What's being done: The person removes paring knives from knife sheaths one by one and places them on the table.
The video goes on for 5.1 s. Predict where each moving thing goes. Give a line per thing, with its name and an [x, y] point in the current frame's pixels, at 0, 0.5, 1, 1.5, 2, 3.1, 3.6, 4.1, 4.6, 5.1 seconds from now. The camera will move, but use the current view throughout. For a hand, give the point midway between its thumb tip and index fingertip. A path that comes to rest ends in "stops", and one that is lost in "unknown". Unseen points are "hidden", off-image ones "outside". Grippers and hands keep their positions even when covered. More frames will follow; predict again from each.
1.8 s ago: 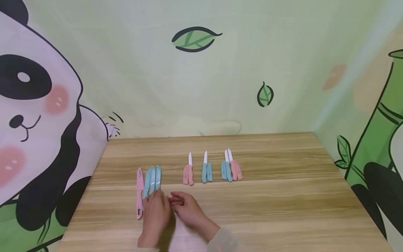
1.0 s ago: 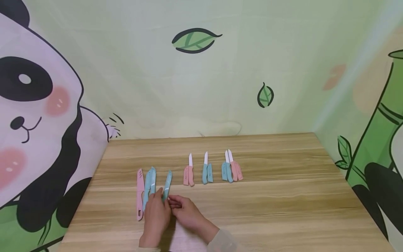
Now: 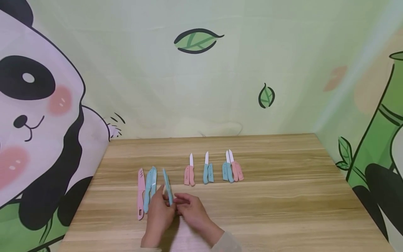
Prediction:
blue-handled paring knife: [170, 195] [182, 195] [195, 196] [204, 197] [213, 198] [217, 202] [216, 203] stops
blue knife sheath: [166, 179] [178, 178] [192, 180] [202, 179] [211, 181] [216, 185] stops
left hand: [169, 189] [183, 190] [194, 193] [202, 193] [209, 196] [213, 199] [213, 201] [210, 187] [211, 182] [211, 182]
right hand: [175, 195] [184, 191] [194, 191] [202, 192] [210, 194] [214, 197] stops

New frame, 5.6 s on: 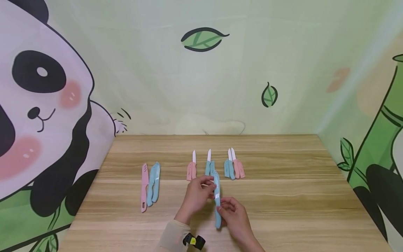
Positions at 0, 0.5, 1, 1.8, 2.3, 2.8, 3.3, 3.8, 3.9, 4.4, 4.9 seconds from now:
blue-handled paring knife: [218, 203] [218, 204] [217, 206] [216, 209] [215, 215] [215, 217] [215, 219] [215, 220] [214, 220] [214, 222] [212, 218]
blue knife sheath: [217, 184] [217, 183] [217, 183] [215, 182] [214, 181] [214, 181] [214, 182] [213, 183] [213, 183] [212, 184] [199, 197]
left hand: [212, 178] [212, 178] [212, 178] [211, 176] [210, 175] [209, 174] [210, 174] [209, 175] [209, 176] [207, 177] [196, 189]
right hand: [214, 198] [214, 200] [213, 203] [212, 207] [212, 212] [211, 214] stops

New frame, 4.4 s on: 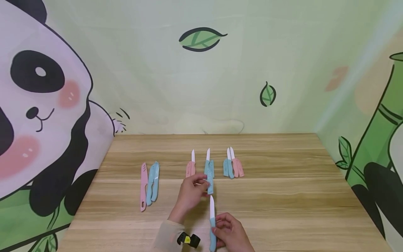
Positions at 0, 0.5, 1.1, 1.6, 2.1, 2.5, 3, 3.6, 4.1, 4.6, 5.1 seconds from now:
blue-handled paring knife: [213, 220] [211, 216] [202, 210] [197, 209] [196, 210] [197, 211] [197, 211] [196, 211] [195, 224] stops
blue knife sheath: [210, 183] [198, 195] [188, 214] [189, 216] [190, 218] [191, 220] [191, 220] [188, 226] stops
left hand: [206, 176] [195, 188] [188, 206] [187, 208] [188, 208] [189, 208] [188, 208] [184, 207] [164, 189] [162, 191] [162, 192]
right hand: [208, 217] [208, 215] [201, 209] [195, 208] [195, 206] [196, 206] [195, 207] [195, 205] [178, 195] [164, 191] [161, 192]

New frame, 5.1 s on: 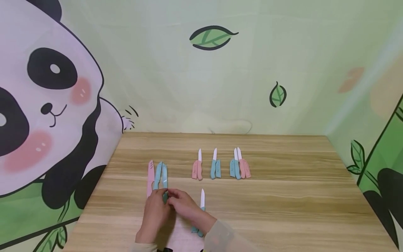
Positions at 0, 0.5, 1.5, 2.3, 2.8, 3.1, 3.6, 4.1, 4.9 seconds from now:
blue-handled paring knife: [165, 184] [168, 186] [178, 187] [201, 187] [214, 192] [219, 193] [223, 196] stops
blue knife sheath: [164, 172] [165, 173] [175, 171] [198, 171] [213, 174] [218, 177] [223, 178] stops
left hand: [168, 190] [167, 185] [177, 184] [199, 184] [211, 188] [215, 190] [220, 193] stops
right hand: [168, 190] [172, 189] [183, 183] [200, 186] [212, 190] [216, 192] [221, 194] stops

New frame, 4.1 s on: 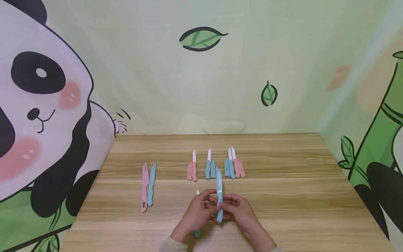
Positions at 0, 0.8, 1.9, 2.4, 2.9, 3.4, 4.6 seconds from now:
blue-handled paring knife: [220, 197] [220, 198] [220, 201] [220, 202] [220, 203] [220, 204] [220, 207]
left hand: [216, 194] [216, 195] [213, 180] stops
right hand: [217, 195] [216, 196] [217, 199] [217, 200] [217, 201] [217, 203] [216, 206]

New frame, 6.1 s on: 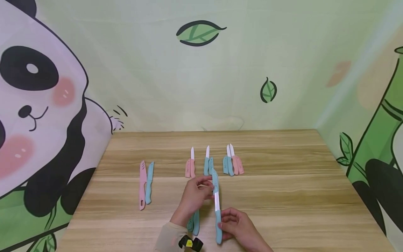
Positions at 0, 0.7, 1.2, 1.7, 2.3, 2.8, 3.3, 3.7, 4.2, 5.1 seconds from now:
blue-handled paring knife: [218, 213] [218, 218] [217, 219] [217, 219] [219, 220] [228, 215] [226, 209] [224, 205] [221, 203] [220, 204]
blue knife sheath: [215, 181] [214, 181] [213, 180] [213, 180] [210, 180] [207, 190] [214, 206] [215, 210] stops
left hand: [211, 177] [209, 175] [209, 175] [209, 176] [206, 175] [203, 184] [206, 198] [208, 203] [210, 206] [211, 206]
right hand: [214, 213] [214, 216] [214, 217] [213, 218] [215, 219] [223, 215] [223, 207] [219, 203] stops

